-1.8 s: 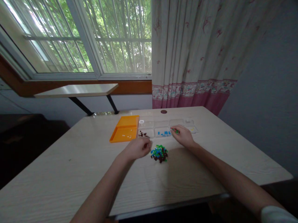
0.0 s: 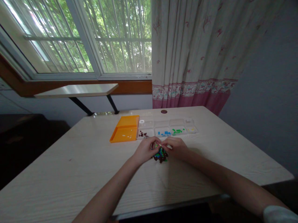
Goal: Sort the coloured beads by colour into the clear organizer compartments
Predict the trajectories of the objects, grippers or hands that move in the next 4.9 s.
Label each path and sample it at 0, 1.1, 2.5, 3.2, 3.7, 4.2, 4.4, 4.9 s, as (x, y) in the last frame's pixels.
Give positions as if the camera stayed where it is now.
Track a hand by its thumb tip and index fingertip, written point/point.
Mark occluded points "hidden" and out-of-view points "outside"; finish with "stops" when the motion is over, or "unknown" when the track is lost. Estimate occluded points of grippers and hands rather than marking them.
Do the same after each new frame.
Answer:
white bead: (160, 145) (163, 142) (132, 132) hidden hidden hidden hidden hidden
green bead: hidden hidden hidden (162, 147) (161, 146) (161, 144) (166, 139) (174, 133)
left hand: (158, 147)/(161, 145) (161, 144)/(162, 141) (133, 132)/(130, 132) (159, 149)/(161, 147) (159, 147)/(160, 145) (158, 146)/(159, 143) (149, 143)/(151, 142) (150, 153)/(149, 151)
right hand: (163, 146)/(162, 146) (165, 143)/(164, 143) (167, 147)/(161, 146) (163, 147)/(163, 146) (163, 147)/(162, 144) (164, 146)/(162, 144) (169, 140)/(166, 139) (176, 134)/(173, 132)

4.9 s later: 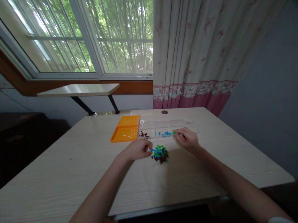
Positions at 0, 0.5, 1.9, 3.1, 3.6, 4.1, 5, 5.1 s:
blue bead: (152, 151) (152, 150) (162, 147) (173, 132) hidden hidden hidden hidden
left hand: (150, 153)/(150, 152) (150, 151)/(151, 151) (161, 145)/(161, 149) (151, 147)/(153, 149) (152, 148)/(153, 150) (158, 143)/(159, 146) (162, 146)/(161, 147) (161, 145)/(161, 147)
right hand: (176, 135)/(174, 133) (178, 133)/(175, 131) (164, 148)/(164, 146) (175, 134)/(174, 132) (171, 131)/(170, 128) (165, 144)/(163, 143) (164, 147)/(163, 147) (164, 147)/(164, 147)

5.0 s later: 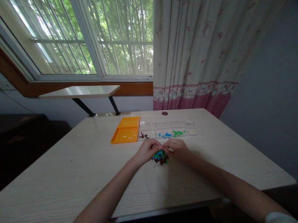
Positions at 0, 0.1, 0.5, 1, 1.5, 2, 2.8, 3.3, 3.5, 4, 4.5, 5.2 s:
white bead: (162, 146) (162, 146) (162, 146) (162, 145) (150, 136) (151, 135) (133, 133) hidden hidden hidden hidden hidden
green bead: hidden hidden hidden hidden hidden hidden (165, 149) (163, 148) (163, 148) (163, 147) (163, 147) (173, 136)
left hand: (162, 147)/(161, 149) (162, 147)/(161, 148) (161, 147)/(162, 147) (161, 147)/(162, 147) (150, 136)/(150, 137) (149, 135)/(149, 136) (132, 132)/(132, 133) (161, 150)/(163, 151) (163, 150)/(163, 151) (161, 148)/(162, 148) (161, 149)/(163, 149) (154, 148)/(159, 148)
right hand: (164, 148)/(164, 148) (165, 148)/(164, 148) (165, 147)/(164, 147) (164, 147)/(164, 147) (168, 145)/(166, 146) (168, 150)/(166, 150) (168, 150)/(166, 150) (167, 148)/(166, 148) (166, 149)/(165, 148) (165, 149)/(164, 147) (166, 149)/(165, 148) (175, 138)/(174, 138)

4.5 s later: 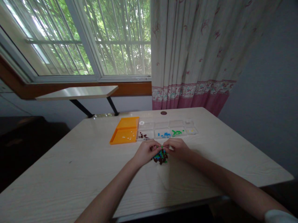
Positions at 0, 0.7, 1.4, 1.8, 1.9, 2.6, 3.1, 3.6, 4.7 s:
green bead: (162, 147) (172, 135) (173, 131) hidden hidden hidden hidden hidden hidden
green bead: hidden hidden hidden hidden hidden (161, 145) (172, 134) (172, 133) hidden
left hand: (161, 148)/(162, 148) (153, 148)/(158, 148) (152, 147)/(155, 146) (153, 145)/(153, 146) (153, 145)/(153, 146) (160, 145)/(160, 149) (153, 145)/(155, 146) (154, 149)/(156, 149) (155, 146)/(157, 147)
right hand: (165, 148)/(164, 148) (174, 137)/(173, 137) (176, 134)/(174, 133) (178, 131)/(176, 130) (176, 133)/(174, 132) (163, 148)/(163, 147) (173, 136)/(172, 135) (174, 136)/(172, 135) (179, 129)/(178, 129)

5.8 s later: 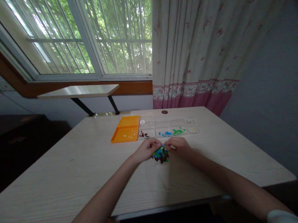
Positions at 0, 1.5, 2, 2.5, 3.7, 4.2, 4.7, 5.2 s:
brown bead: hidden hidden (164, 149) (163, 146) (153, 134) (148, 133) hidden hidden
left hand: (161, 145)/(161, 147) (155, 145)/(155, 146) (156, 145)/(156, 146) (158, 148)/(161, 145) (152, 137)/(152, 135) (147, 135)/(147, 134) (151, 138)/(151, 137) (161, 147)/(162, 147)
right hand: (166, 146)/(166, 146) (170, 139)/(167, 139) (168, 152)/(163, 150) (166, 147)/(165, 147) (168, 159)/(169, 155) (167, 155)/(168, 154) (167, 148)/(167, 147) (166, 147)/(166, 146)

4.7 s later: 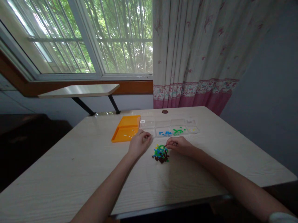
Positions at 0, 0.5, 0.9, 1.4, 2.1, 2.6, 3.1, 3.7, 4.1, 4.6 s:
brown bead: (165, 146) (164, 145) (164, 145) (158, 137) (155, 134) (148, 133) hidden hidden hidden hidden
green bead: hidden hidden hidden hidden hidden hidden (165, 147) (164, 147) (164, 147) (174, 130)
left hand: (151, 138)/(151, 137) (161, 147)/(163, 146) (161, 146)/(163, 146) (156, 139)/(157, 138) (152, 137)/(153, 136) (146, 133)/(146, 134) (162, 148)/(162, 146) (161, 148)/(163, 148) (161, 147)/(162, 147) (156, 145)/(159, 145)
right hand: (167, 147)/(167, 147) (166, 146)/(166, 146) (166, 146)/(166, 145) (169, 149)/(169, 149) (169, 152)/(168, 152) (171, 154)/(168, 154) (166, 147)/(166, 147) (165, 147)/(165, 146) (166, 147)/(165, 146) (175, 134)/(174, 133)

